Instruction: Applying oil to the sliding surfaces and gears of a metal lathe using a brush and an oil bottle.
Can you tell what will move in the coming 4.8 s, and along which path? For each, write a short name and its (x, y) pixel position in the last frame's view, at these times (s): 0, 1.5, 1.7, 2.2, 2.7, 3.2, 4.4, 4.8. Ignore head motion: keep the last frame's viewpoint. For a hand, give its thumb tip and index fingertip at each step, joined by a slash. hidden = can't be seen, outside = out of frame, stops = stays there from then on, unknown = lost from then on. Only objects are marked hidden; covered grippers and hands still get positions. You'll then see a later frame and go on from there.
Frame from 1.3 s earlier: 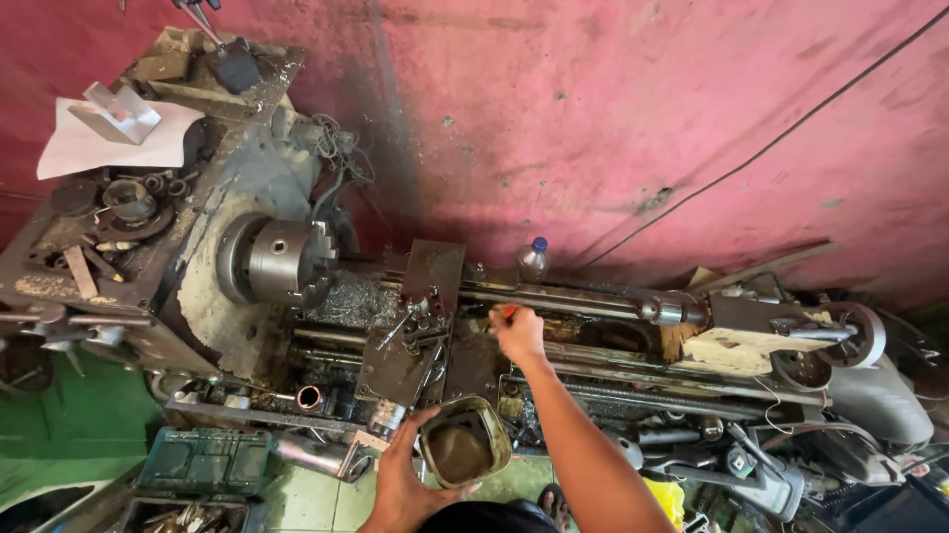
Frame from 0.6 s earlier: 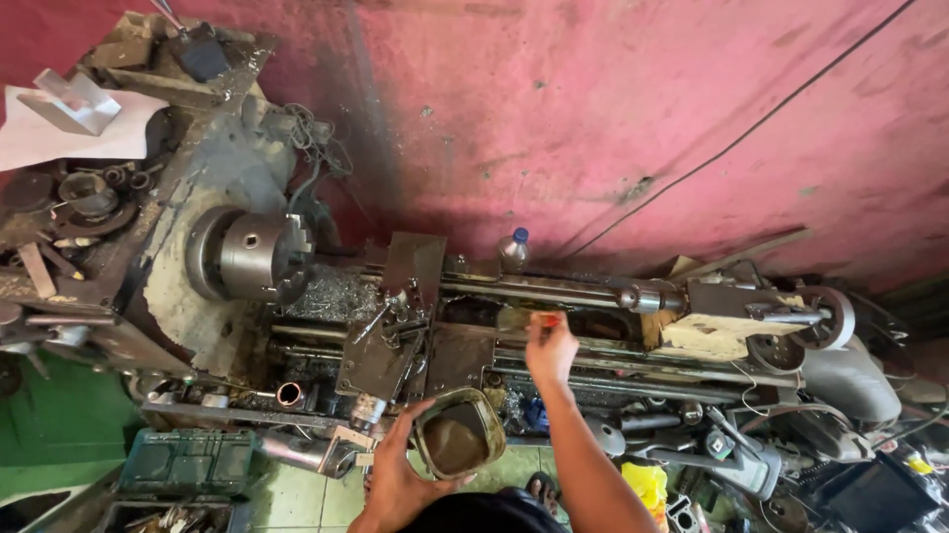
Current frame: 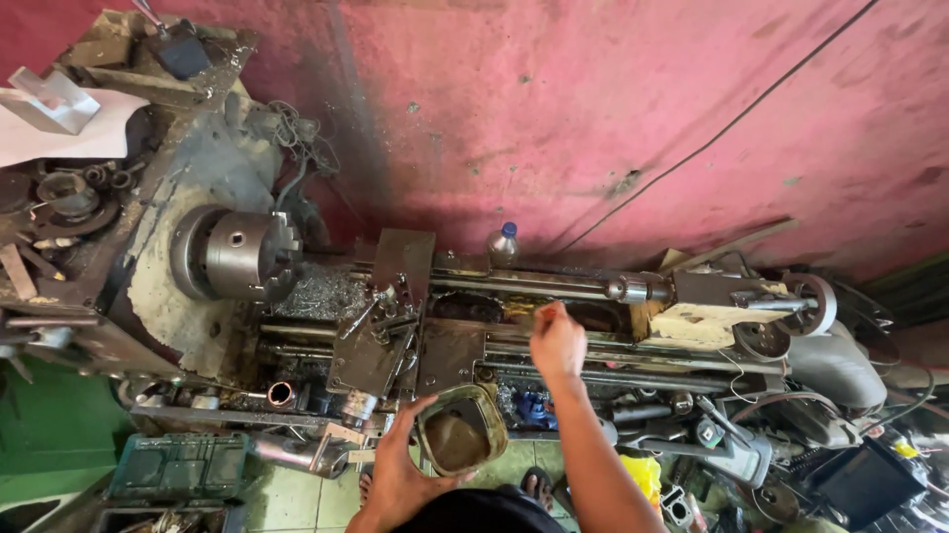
red-tipped wooden paintbrush: (538, 320) (585, 329) (552, 336) (559, 342) (544, 325) (592, 339) (471, 313) (520, 303)
left hand: (474, 479)/(433, 395) (473, 478)/(432, 399) (478, 477)/(440, 396) (483, 478)/(446, 395) (483, 485)/(447, 399) (468, 480)/(426, 402) (459, 475)/(418, 397) (457, 479)/(413, 401)
right hand: (544, 318)/(538, 316) (586, 330)/(583, 331) (544, 348)/(540, 345) (559, 338)/(561, 342) (537, 319)/(541, 323) (598, 341)/(604, 342) (462, 311)/(467, 314) (523, 308)/(528, 309)

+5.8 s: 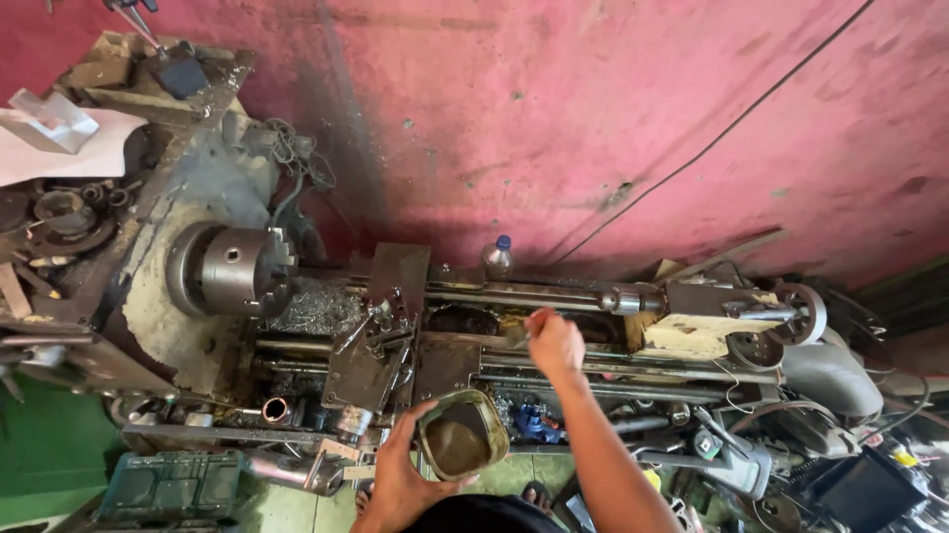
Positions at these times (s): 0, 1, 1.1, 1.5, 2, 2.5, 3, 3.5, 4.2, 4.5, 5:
square plastic oil container: (463, 435) (488, 444) (486, 446) (481, 449) (468, 448) (476, 447) (485, 444) (479, 440) stops
red-tipped wooden paintbrush: (526, 326) (551, 361) (575, 364) (558, 349) (583, 353) (548, 354) (527, 356) (569, 354) (576, 355) (540, 350) (578, 347)
left hand: (473, 481)/(431, 401) (502, 492)/(461, 406) (497, 495)/(459, 409) (493, 496)/(452, 412) (482, 493)/(440, 412) (490, 489)/(450, 410) (496, 488)/(457, 409) (491, 487)/(450, 405) (487, 482)/(447, 404) stops
right hand: (530, 326)/(528, 330) (558, 360)/(557, 361) (583, 368)/(580, 363) (560, 350)/(558, 348) (590, 358)/(586, 355) (551, 359)/(552, 355) (530, 353)/(534, 356) (570, 352)/(568, 351) (578, 352)/(579, 352) (541, 345)/(537, 348) (585, 342)/(580, 345)

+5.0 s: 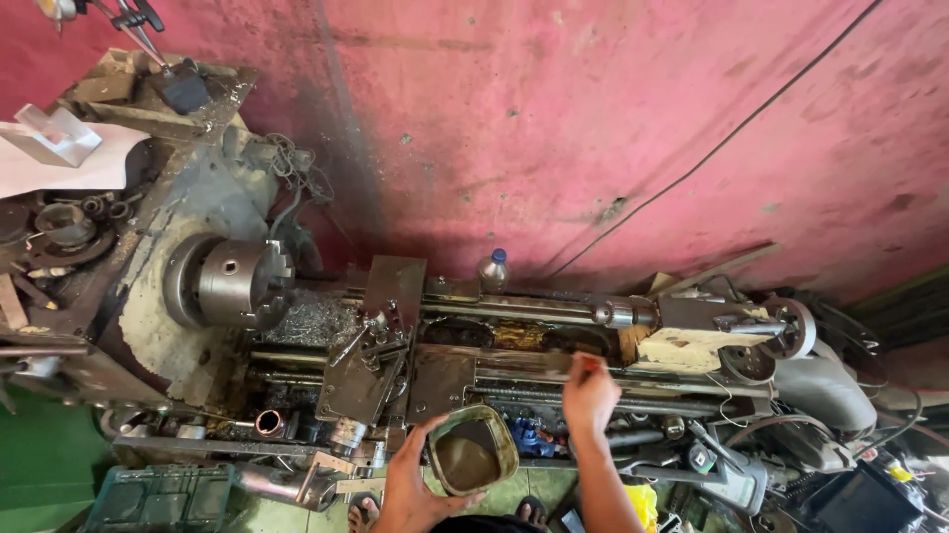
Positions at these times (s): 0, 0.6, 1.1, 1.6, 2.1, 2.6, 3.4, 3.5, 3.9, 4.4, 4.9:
square plastic oil container: (472, 450) (471, 450) (475, 448) (507, 415) (519, 417) (503, 420) (481, 440) (480, 440) (476, 441) (468, 438) (479, 439)
red-tipped wooden paintbrush: (574, 363) (591, 373) (568, 374) (552, 407) (565, 406) (549, 406) (552, 356) (550, 351) (544, 352) (539, 350) (523, 344)
left hand: (483, 494)/(443, 416) (481, 498)/(443, 416) (486, 499)/(446, 415) (517, 467)/(475, 381) (533, 462)/(489, 384) (518, 466)/(470, 392) (493, 480)/(451, 412) (494, 482)/(451, 413) (493, 482)/(446, 413) (483, 479)/(437, 413) (494, 479)/(448, 412)
right hand: (581, 357)/(576, 361) (599, 365)/(598, 373) (571, 372)/(570, 372) (562, 416)/(561, 411) (569, 412)/(571, 408) (587, 402)/(588, 414) (556, 351)/(559, 355) (551, 350)/(553, 353) (543, 350)/(546, 352) (538, 347)/(542, 350) (522, 338)/(526, 340)

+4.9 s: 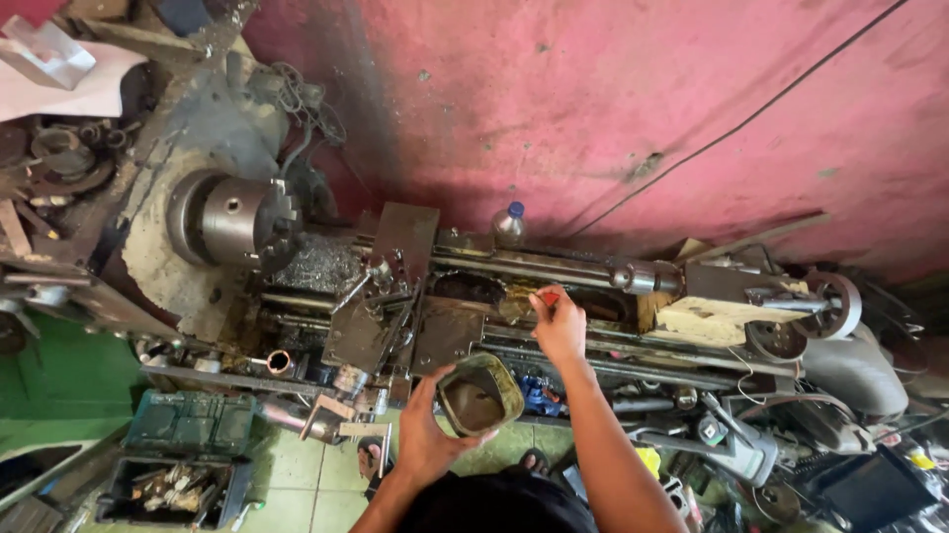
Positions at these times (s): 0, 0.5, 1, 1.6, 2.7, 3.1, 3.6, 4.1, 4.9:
square plastic oil container: (479, 395) (481, 390) (492, 392) (473, 397) (489, 407) (485, 405) (502, 407) (471, 362) (449, 333)
red-tipped wooden paintbrush: (534, 303) (535, 315) (547, 325) (511, 309) (556, 320) (551, 332) (640, 344) (537, 312) (528, 317)
left hand: (491, 435)/(449, 366) (496, 429)/(450, 362) (505, 430)/(463, 362) (488, 435)/(443, 367) (502, 447)/(461, 377) (497, 444)/(456, 375) (514, 450)/(474, 373) (489, 393)/(441, 339) (464, 369)/(419, 312)
right hand: (533, 297)/(537, 299) (537, 319)/(538, 322) (548, 324)/(548, 326) (507, 305)/(507, 310) (559, 313)/(559, 314) (553, 326)/(556, 332) (650, 338)/(648, 347) (542, 303)/(542, 310) (528, 317)/(528, 319)

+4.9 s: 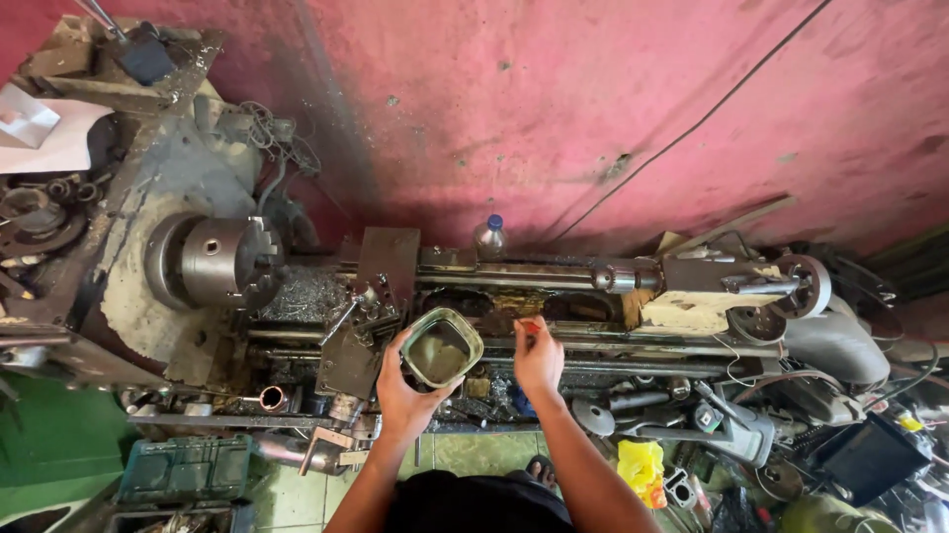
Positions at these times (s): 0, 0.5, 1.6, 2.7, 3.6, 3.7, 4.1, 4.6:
square plastic oil container: (440, 348) (448, 358) (459, 367) (452, 365) (455, 367) (456, 368) (458, 359) (462, 354)
red-tipped wooden paintbrush: (517, 324) (585, 331) (530, 325) (533, 335) (514, 312) (543, 315) (578, 322) (568, 332)
left hand: (459, 383)/(409, 329) (468, 391)/(416, 341) (479, 398)/(429, 348) (474, 390)/(422, 351) (476, 392)/(423, 355) (478, 391)/(424, 356) (480, 386)/(428, 349) (482, 381)/(432, 341)
right hand: (518, 324)/(517, 327) (590, 335)/(583, 337) (530, 321)/(531, 322) (536, 334)/(534, 338) (518, 304)/(520, 308) (549, 311)/(549, 311) (579, 312)/(580, 312) (566, 324)/(571, 322)

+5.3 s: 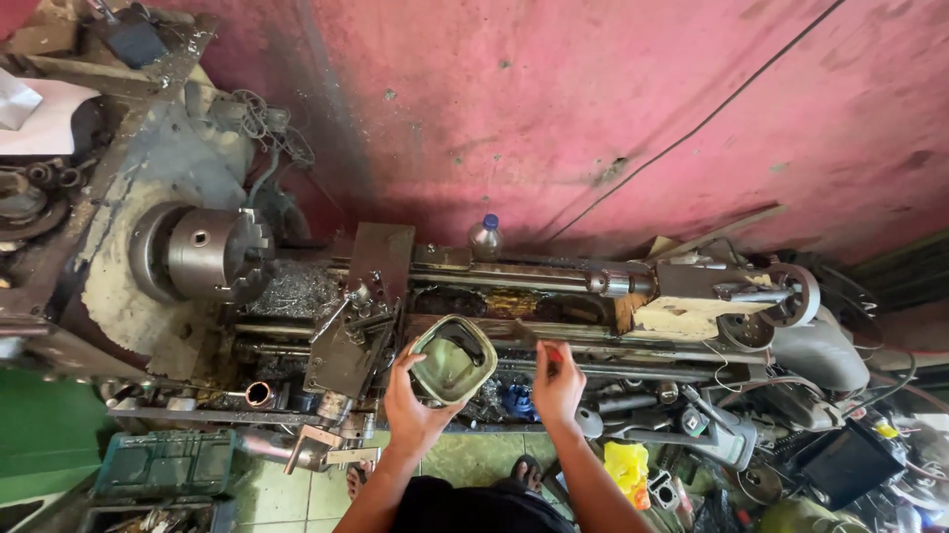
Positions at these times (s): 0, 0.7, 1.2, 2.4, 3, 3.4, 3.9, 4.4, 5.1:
square plastic oil container: (452, 360) (445, 364) (437, 369) (410, 375) (421, 381) (434, 379) (477, 376) (503, 336) (486, 315)
red-tipped wooden paintbrush: (538, 345) (569, 367) (555, 357) (505, 348) (502, 350) (504, 365) (504, 365) (504, 365) hidden
left hand: (470, 394)/(422, 356) (468, 396)/(420, 370) (456, 402)/(410, 380) (435, 412)/(385, 389) (443, 417)/(396, 397) (453, 412)/(407, 391) (488, 419)/(452, 378) (481, 398)/(446, 296) (290, 403)/(236, 390)
right hand: (542, 347)/(542, 351) (592, 353)/(590, 358) (577, 343)/(578, 348) (517, 357)/(524, 355) (531, 382)/(532, 360) (526, 390)/(548, 350) (527, 359)/(518, 356) (537, 328)/(537, 327) (518, 317)/(518, 322)

